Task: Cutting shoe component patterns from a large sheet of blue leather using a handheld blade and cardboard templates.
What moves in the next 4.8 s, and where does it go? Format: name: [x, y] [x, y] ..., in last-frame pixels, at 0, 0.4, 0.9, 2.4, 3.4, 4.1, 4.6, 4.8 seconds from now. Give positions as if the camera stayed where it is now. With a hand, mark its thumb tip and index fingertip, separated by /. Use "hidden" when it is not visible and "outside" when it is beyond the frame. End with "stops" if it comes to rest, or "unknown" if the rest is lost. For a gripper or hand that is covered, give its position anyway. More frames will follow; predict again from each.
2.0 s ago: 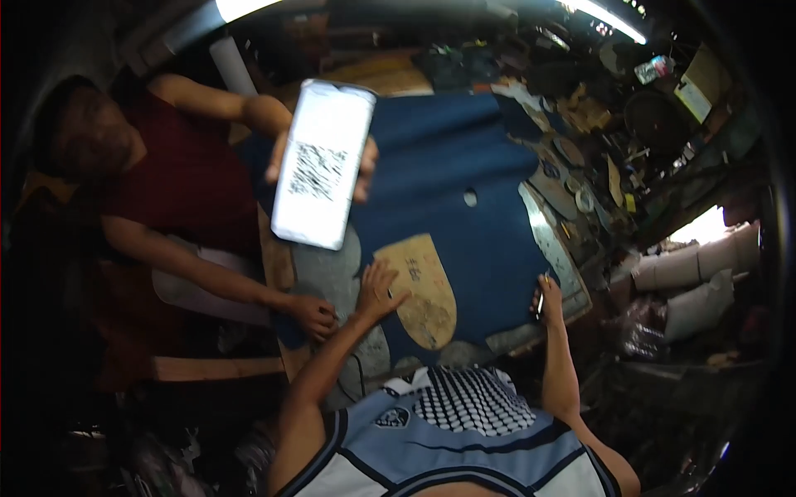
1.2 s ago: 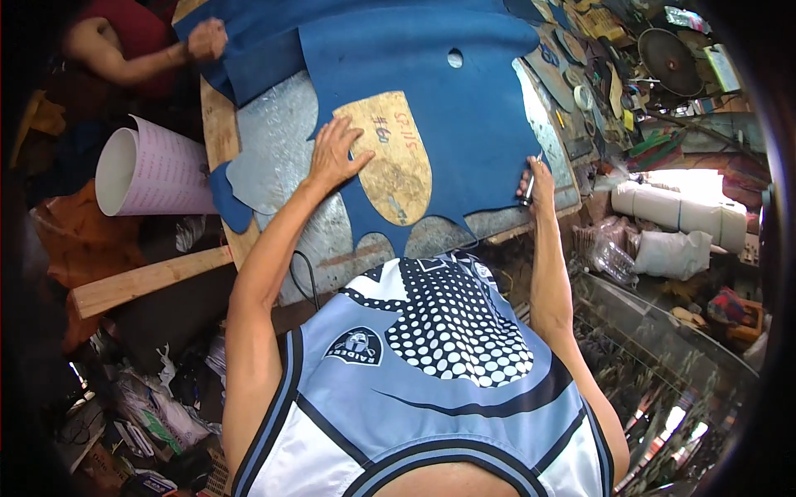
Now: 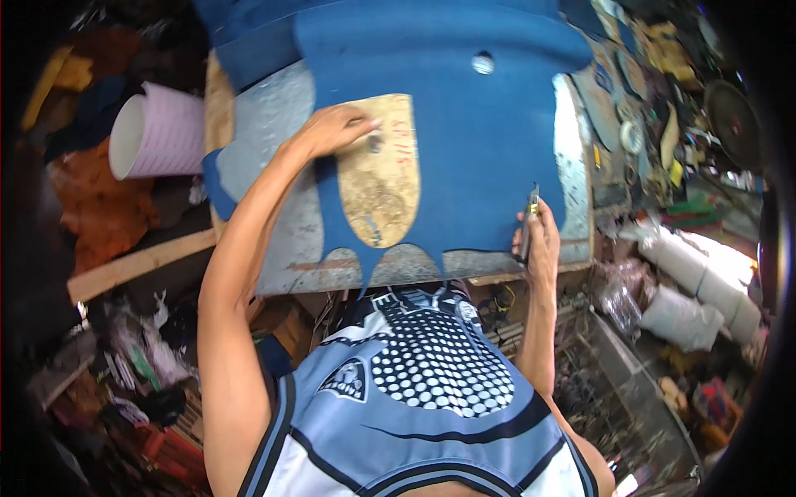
handheld cutting blade: [527, 226] [362, 164] [349, 128] [351, 142] [369, 240] [393, 260] [403, 256] [405, 255]
left hand: [380, 124]/[366, 129] [411, 108]/[380, 114] [412, 126]/[393, 109] [415, 124]/[410, 116] [364, 172]/[375, 133] [361, 170]/[372, 132] [367, 164]/[370, 149] [386, 205]/[391, 160]
right hand: [530, 215]/[526, 200] [365, 168]/[363, 146] [345, 132]/[349, 118] [346, 142]/[352, 132] [367, 243]/[370, 226] [394, 263]/[391, 246] [407, 261]/[400, 249] [409, 261]/[401, 247]

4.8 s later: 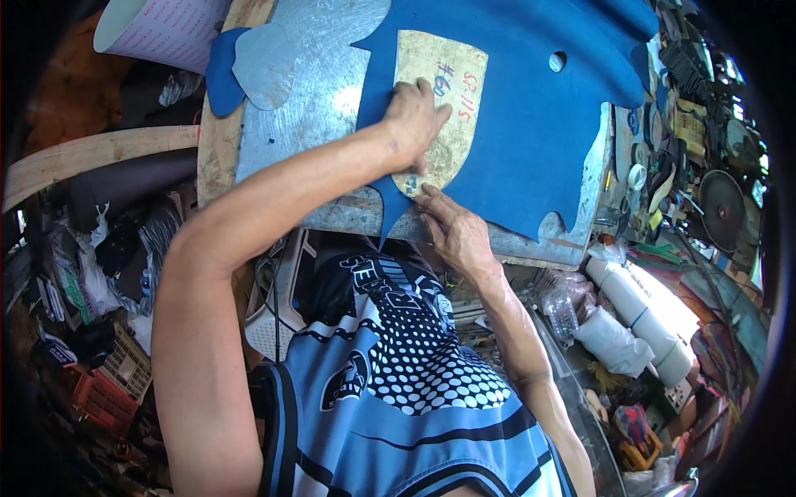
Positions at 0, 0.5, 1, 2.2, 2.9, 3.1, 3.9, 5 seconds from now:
handheld cutting blade: [425, 210] [429, 206] [443, 201] [472, 183] [421, 33] [418, 33] [417, 38] [471, 56]
left hand: [414, 151]/[434, 107] [409, 182]/[439, 111] [409, 182]/[438, 111] [408, 167]/[429, 110] [418, 129]/[424, 68] [417, 130]/[425, 67] [418, 130]/[426, 67] [412, 130]/[423, 67]
right hand: [429, 219]/[422, 201] [442, 218]/[430, 200] [455, 208]/[441, 195] [486, 186]/[472, 170] [428, 34]/[416, 26] [426, 35]/[414, 27] [425, 40]/[412, 30] [475, 59]/[464, 49]

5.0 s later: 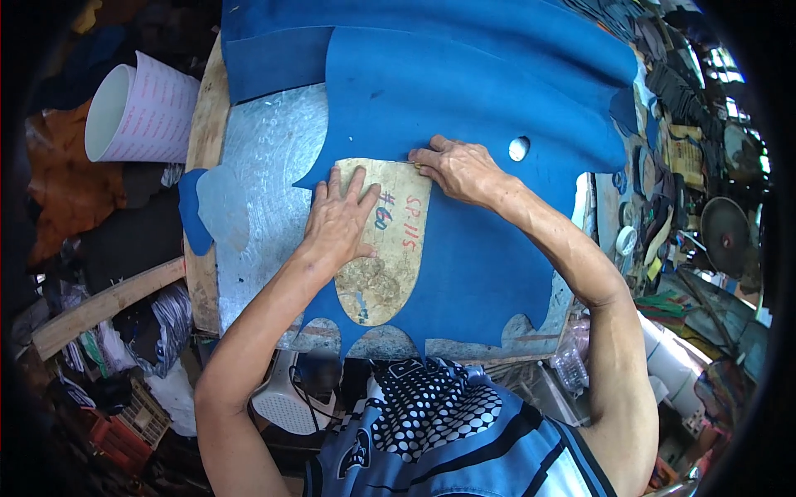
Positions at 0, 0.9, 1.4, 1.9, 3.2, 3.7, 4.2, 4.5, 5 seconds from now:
handheld cutting blade: [420, 166] [438, 170] [449, 177] [451, 178] [431, 211] [403, 316] [368, 333] [361, 335] [415, 306]
right hand: [423, 171]/[414, 157] [446, 177]/[438, 161] [457, 184]/[451, 170] [458, 186]/[453, 168] [433, 215]/[442, 199] [397, 314]/[415, 301] [363, 331]/[381, 326] [353, 333]/[371, 331] [409, 303]/[429, 296]

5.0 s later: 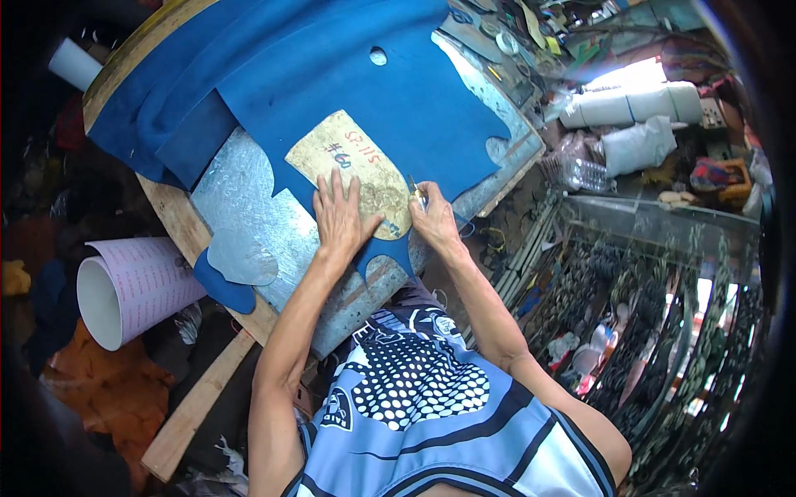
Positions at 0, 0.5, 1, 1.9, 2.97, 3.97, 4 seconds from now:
shoe pattern template, tan on one side and grey on the other: [354, 174] [370, 159] [428, 79] [408, 142] [419, 136] stops
handheld cutting blade: [419, 198] [428, 163] [493, 107] [462, 148] [433, 161] [400, 156] [409, 160]
blue leather shoe piece with rounded end: hidden hidden [418, 176] [367, 175] [397, 145] [374, 160] [374, 160]
left hand: [377, 216]/[352, 175] [376, 229]/[358, 188] [406, 76]/[401, 78] [364, 258]/[361, 244] [417, 188]/[413, 181] [316, 127]/[300, 113] [314, 128]/[298, 114]
right hand: [413, 197]/[421, 185] [408, 150]/[410, 154] [482, 113]/[472, 104] [456, 160]/[448, 139] [428, 152]/[418, 174] [396, 160]/[393, 161] [412, 166]/[407, 166]

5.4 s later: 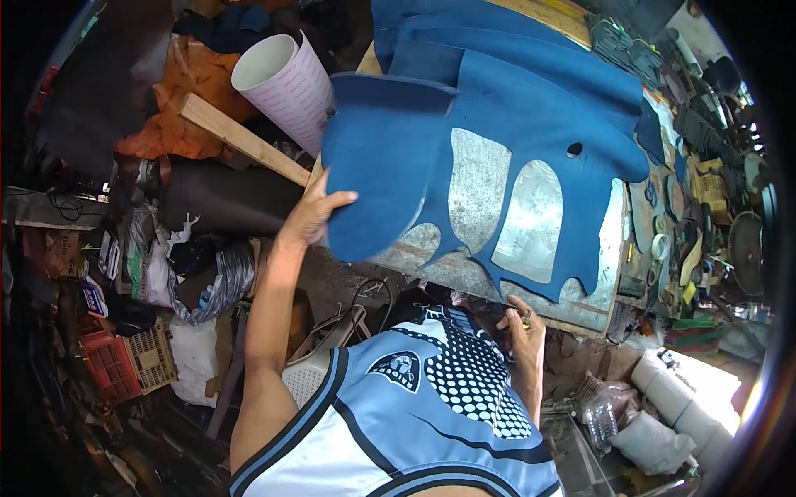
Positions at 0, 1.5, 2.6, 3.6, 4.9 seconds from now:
handheld cutting blade: [524, 323] [570, 308] [560, 290] [561, 289] [553, 286]
blue leather shoe piece with rounded end: [383, 164] [354, 188] stops
left hand: [359, 194]/[357, 159] [494, 286]/[492, 273] [427, 281]/[428, 281] [352, 368]/[350, 363] [341, 346]/[341, 343]
right hand: [509, 312]/[510, 298] [564, 295]/[568, 284] [549, 279]/[559, 262] [551, 285]/[557, 269] [544, 284]/[551, 266]

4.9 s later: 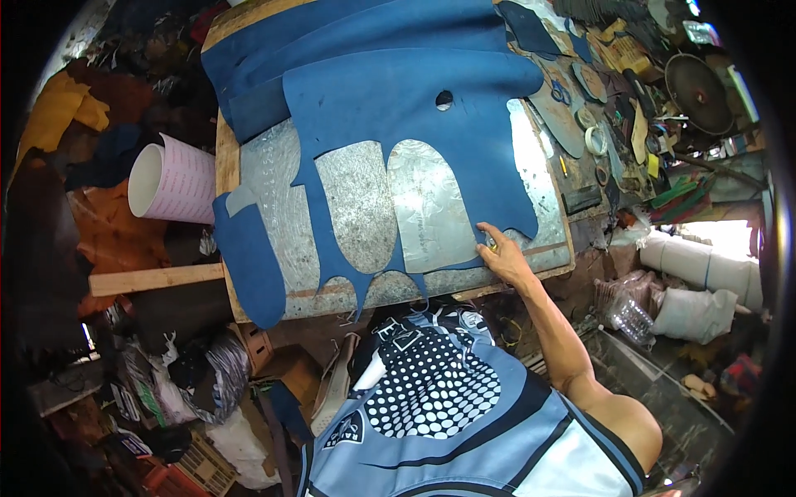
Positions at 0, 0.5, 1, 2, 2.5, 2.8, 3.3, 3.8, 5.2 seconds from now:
handheld cutting blade: [491, 244] [485, 245] [480, 246] [484, 252] [487, 254] [488, 254] [487, 254] [486, 253] [407, 232]
left hand: [323, 396]/[325, 392] [391, 268]/[378, 245] [403, 245]/[398, 221] [401, 233]/[388, 193] stops
right hand: [480, 247]/[480, 224] [474, 246]/[484, 226] [468, 250]/[477, 235] [469, 253]/[476, 225] [471, 255]/[477, 226] [471, 254]/[477, 226] [473, 256]/[478, 228] [472, 255]/[477, 227] [405, 236]/[409, 219]

